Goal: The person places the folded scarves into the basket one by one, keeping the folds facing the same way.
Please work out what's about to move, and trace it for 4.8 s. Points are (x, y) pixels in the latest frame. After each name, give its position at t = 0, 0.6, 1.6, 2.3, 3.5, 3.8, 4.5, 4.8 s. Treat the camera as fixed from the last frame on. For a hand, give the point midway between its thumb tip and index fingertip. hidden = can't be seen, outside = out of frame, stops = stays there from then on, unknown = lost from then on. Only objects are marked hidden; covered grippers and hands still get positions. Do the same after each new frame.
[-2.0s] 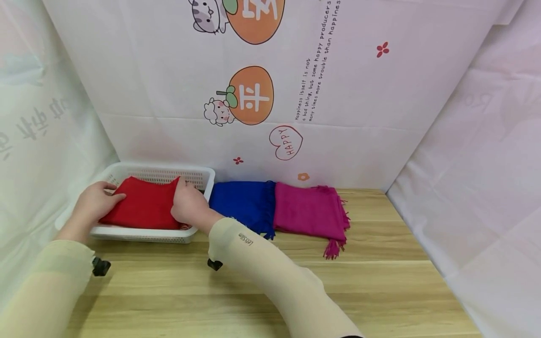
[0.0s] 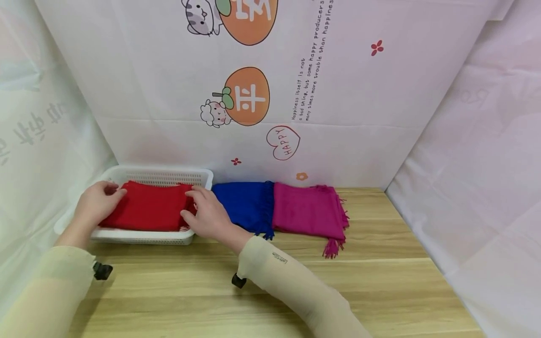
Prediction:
left hand: (124, 187) (143, 189) (179, 191) (205, 194) (250, 199) (258, 202) (267, 206) (272, 207)
right hand: (190, 202) (206, 205) (236, 208) (257, 210) (293, 204) (301, 203) (320, 202) (328, 202)

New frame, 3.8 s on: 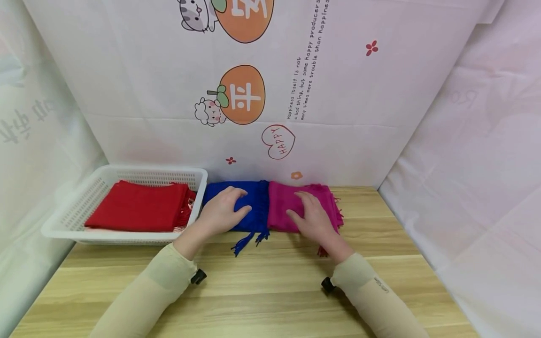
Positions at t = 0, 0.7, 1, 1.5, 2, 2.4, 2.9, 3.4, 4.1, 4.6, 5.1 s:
left hand: (254, 201) (263, 206) (267, 207) (273, 208) (278, 208) (279, 208) (280, 203) (280, 204) stops
right hand: (297, 203) (316, 201) (323, 201) (334, 203) (335, 203) (333, 203) (331, 205) stops

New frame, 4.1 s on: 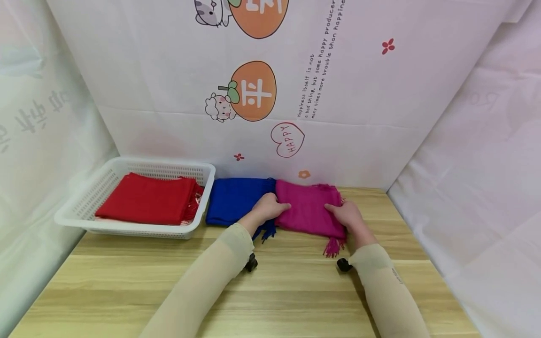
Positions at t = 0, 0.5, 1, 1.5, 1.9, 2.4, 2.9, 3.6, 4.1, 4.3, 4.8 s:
left hand: (289, 207) (291, 206) (291, 204) (290, 204) (289, 202) (288, 202) (284, 200) (277, 199) (271, 197) (270, 196) (265, 195)
right hand: (336, 206) (335, 207) (336, 206) (335, 205) (332, 201) (329, 197) (327, 197) (320, 197) (317, 195) (315, 195) (310, 195)

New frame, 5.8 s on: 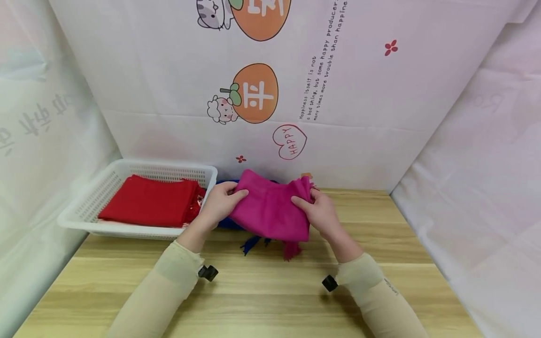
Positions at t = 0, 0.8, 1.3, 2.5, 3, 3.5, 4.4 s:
left hand: (252, 191) (239, 188) (228, 187) (198, 183) (188, 181) (178, 180) (163, 180)
right hand: (300, 198) (289, 197) (281, 197) (254, 194) (244, 192) (236, 192) (221, 190)

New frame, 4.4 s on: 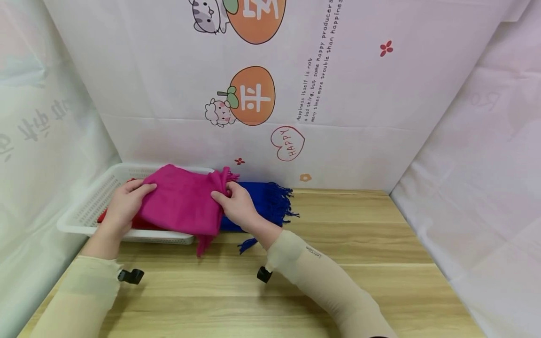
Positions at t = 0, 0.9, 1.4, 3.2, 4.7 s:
folded magenta scarf: (183, 200) (183, 200) (183, 200) (146, 197) (146, 203)
left hand: (161, 182) (144, 179) (128, 178) unknown
right hand: (219, 192) (203, 190) (195, 187) (180, 186) (182, 192)

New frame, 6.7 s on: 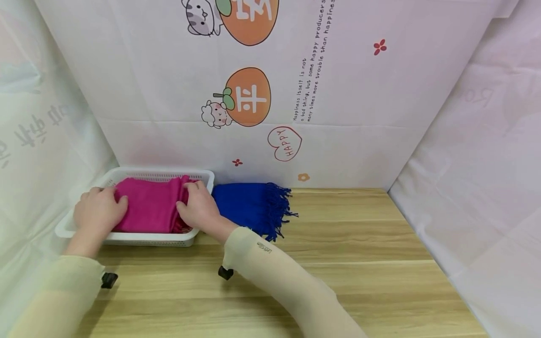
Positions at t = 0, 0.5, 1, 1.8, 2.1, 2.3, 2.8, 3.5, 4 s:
left hand: (124, 195) (142, 193) (157, 192) (179, 187) (186, 187) (190, 186) (202, 184) (217, 184) (230, 187)
right hand: (187, 192) (195, 194) (209, 196) (238, 195) (247, 194) (252, 193) (265, 193) (278, 193) (285, 192)

